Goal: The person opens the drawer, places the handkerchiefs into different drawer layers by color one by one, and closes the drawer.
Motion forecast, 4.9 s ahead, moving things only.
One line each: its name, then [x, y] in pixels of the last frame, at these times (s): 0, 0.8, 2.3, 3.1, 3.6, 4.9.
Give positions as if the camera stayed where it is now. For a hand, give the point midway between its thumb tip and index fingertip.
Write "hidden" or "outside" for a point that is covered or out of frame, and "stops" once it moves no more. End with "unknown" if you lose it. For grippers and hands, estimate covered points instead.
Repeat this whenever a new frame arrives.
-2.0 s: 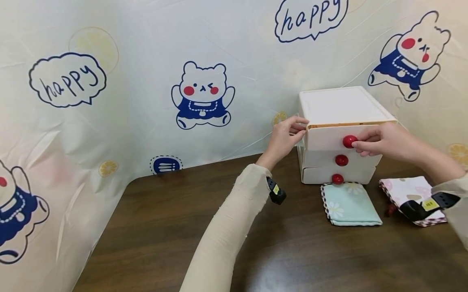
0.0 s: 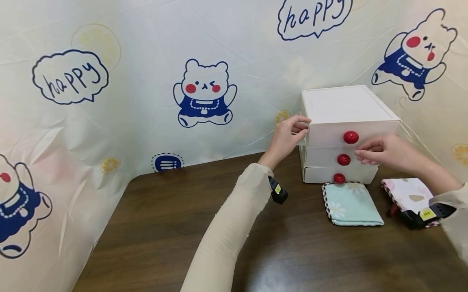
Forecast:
white drawer with red knob: [344, 157] [344, 157] [344, 158] [348, 163] [349, 166] [353, 173]
right hand: [351, 156] [345, 166] [341, 166] [344, 175] [346, 179] [353, 195]

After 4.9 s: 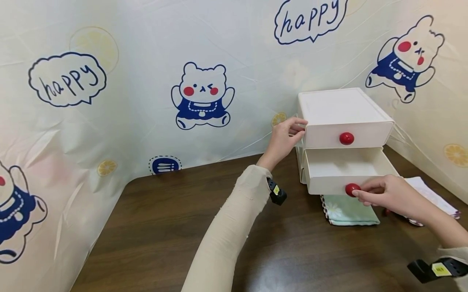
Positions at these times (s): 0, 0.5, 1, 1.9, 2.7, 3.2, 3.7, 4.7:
right hand: [349, 195] [352, 200] [354, 201] [376, 215] [375, 209] [365, 197] [361, 197] [364, 194]

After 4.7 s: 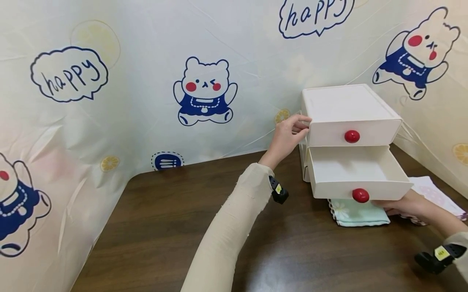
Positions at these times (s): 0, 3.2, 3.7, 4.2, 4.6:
mint green daisy handkerchief: [358, 213] hidden hidden [417, 143] [400, 141]

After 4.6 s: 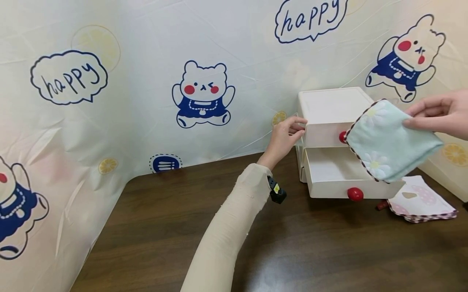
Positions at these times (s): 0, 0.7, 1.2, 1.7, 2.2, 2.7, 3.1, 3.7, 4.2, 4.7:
mint green daisy handkerchief: [390, 141] [349, 143] [338, 141] [332, 145] [338, 153] [342, 159] [347, 163] [346, 164] stops
right hand: [394, 120] [357, 127] [344, 128] [340, 134] [349, 145] [356, 156] [359, 162] [359, 169] [357, 170] unknown

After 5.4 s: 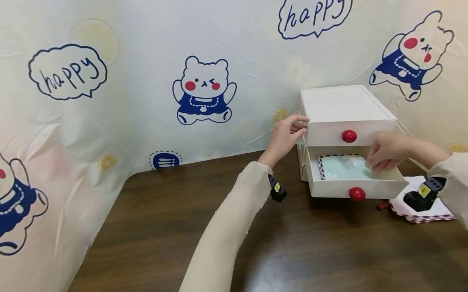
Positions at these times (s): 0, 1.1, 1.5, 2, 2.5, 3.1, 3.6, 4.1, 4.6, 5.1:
white drawer with red knob: [354, 184] [354, 184] [354, 184] [354, 184] [354, 184] [354, 184] [354, 185] [353, 183] [350, 176] [348, 168]
right hand: [361, 165] [370, 160] [374, 166] [373, 180] [368, 191] [363, 199] [358, 204] [355, 201] [349, 192] [346, 183]

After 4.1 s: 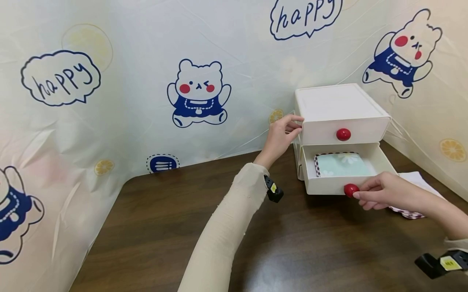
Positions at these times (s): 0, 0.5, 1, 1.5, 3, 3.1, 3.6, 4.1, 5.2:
white drawer with red knob: [348, 181] [345, 174] [342, 166] [340, 161] [336, 154] stops
right hand: [350, 199] [344, 190] [341, 181] [338, 174] [333, 163] [333, 163] [335, 168] [334, 176] [328, 177]

